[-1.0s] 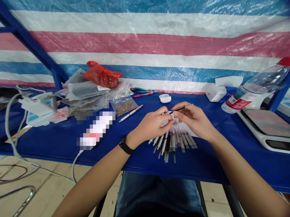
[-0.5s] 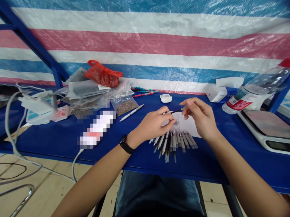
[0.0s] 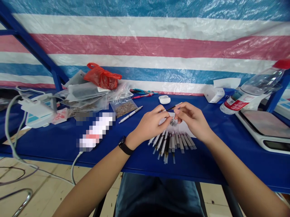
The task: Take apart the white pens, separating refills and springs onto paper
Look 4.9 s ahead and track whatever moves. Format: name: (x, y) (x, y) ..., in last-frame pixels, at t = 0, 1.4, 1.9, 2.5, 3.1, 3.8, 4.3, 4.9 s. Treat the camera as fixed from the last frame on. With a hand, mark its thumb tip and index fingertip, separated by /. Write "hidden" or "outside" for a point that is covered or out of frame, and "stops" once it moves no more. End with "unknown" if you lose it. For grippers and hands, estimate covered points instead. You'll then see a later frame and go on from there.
right hand: (173, 110)/(174, 112) (168, 119)/(169, 120) (168, 120)/(170, 120) (168, 120)/(170, 121) (169, 121)/(171, 121) stops

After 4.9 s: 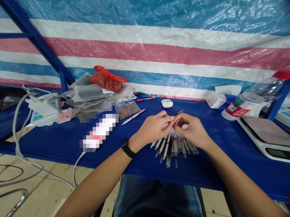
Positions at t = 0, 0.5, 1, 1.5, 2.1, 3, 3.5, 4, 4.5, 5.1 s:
left hand: (171, 123)/(167, 129) (171, 121)/(168, 127) (171, 121)/(168, 127) (171, 121)/(168, 127) (171, 122)/(170, 127) (171, 121)/(172, 124) (171, 122)/(173, 125) (172, 124)/(173, 126) (172, 123)/(173, 125) (172, 126)/(175, 128)
right hand: (173, 126)/(173, 126) (172, 124)/(173, 124) (172, 124)/(173, 124) (172, 124)/(174, 124) (175, 121)/(173, 119) (182, 111)/(185, 110) (184, 110)/(186, 109) (185, 109)/(187, 109) (181, 111)/(184, 111) (177, 115)/(178, 117)

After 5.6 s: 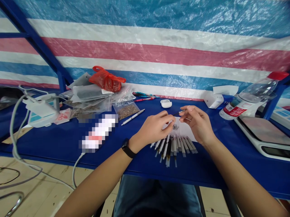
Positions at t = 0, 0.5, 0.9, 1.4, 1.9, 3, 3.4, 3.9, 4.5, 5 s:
grey pen grip with metal tip: hidden hidden hidden (192, 146) (192, 146) (192, 145) (194, 143) (198, 119) (204, 106) (204, 108)
right hand: (186, 107)/(181, 111) (182, 110)/(183, 113) (175, 117)/(174, 112) (185, 132)/(188, 128) (186, 141)/(193, 145) (188, 140)/(192, 146) (189, 139)/(194, 146) (193, 117)/(196, 117) (204, 103)/(208, 108) (205, 104)/(208, 107)

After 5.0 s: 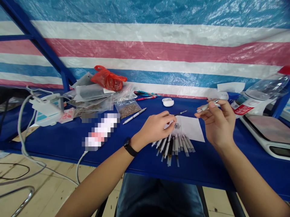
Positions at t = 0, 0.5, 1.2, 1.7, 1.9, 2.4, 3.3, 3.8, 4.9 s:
grey pen grip with metal tip: (207, 107) (204, 107) (199, 107) (198, 109) (197, 109) (195, 109) (201, 108) (201, 108) (195, 110)
right hand: (208, 103)/(212, 105) (207, 104)/(207, 104) (202, 105)/(200, 105) (200, 105)/(196, 106) (199, 106)/(194, 106) (197, 106)/(195, 106) (197, 107)/(198, 108) (197, 106)/(199, 109) (190, 111)/(191, 109)

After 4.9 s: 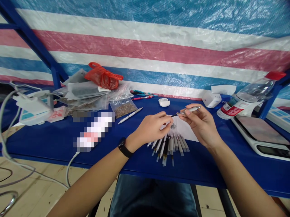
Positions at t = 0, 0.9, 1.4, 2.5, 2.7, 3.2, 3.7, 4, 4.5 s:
white pen (barrel): (164, 126) (172, 120) (174, 122) (172, 117) (174, 121) (173, 122) (175, 122) (174, 121) (138, 104)
grey pen grip with metal tip: (190, 110) (182, 118) (181, 122) (180, 116) (179, 121) (179, 121) (180, 121) (178, 119) (143, 101)
left hand: (169, 123)/(170, 125) (171, 127)/(172, 131) (172, 129)/(166, 136) (172, 125)/(165, 132) (173, 127)/(165, 135) (172, 127)/(165, 134) (174, 125)/(167, 132) (172, 125)/(166, 132) (140, 111)/(137, 115)
right hand: (185, 111)/(186, 109) (173, 120)/(173, 119) (173, 126)/(173, 121) (180, 115)/(181, 120) (180, 111)/(186, 128) (179, 112)/(187, 128) (179, 110)/(190, 129) (176, 113)/(187, 130) (189, 128)/(194, 138)

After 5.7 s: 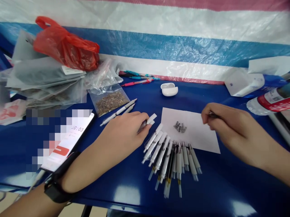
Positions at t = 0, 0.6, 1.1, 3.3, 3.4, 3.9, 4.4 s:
white pen barrel: (150, 120) (147, 111) (156, 118) (185, 143) (185, 144) (187, 146) (185, 147)
grey pen grip with metal tip: (212, 116) (184, 117) (220, 110) outside (250, 213) (237, 209) (245, 213)
black ink refill: hidden hidden hidden (234, 131) (232, 123) (271, 148) hidden
small metal spring: hidden (175, 125) (196, 112) hidden hidden hidden hidden
left hand: (147, 125)/(142, 130) (145, 114)/(143, 117) (159, 123)/(158, 130) (186, 141)/(175, 149) (187, 143)/(176, 151) (189, 148)/(189, 152) (192, 146)/(177, 158)
right hand: (206, 119)/(206, 129) (179, 124)/(179, 125) (192, 115)/(196, 120) (227, 173)/(217, 173) (220, 155)/(209, 166) (214, 157)/(194, 160) (221, 149)/(192, 162)

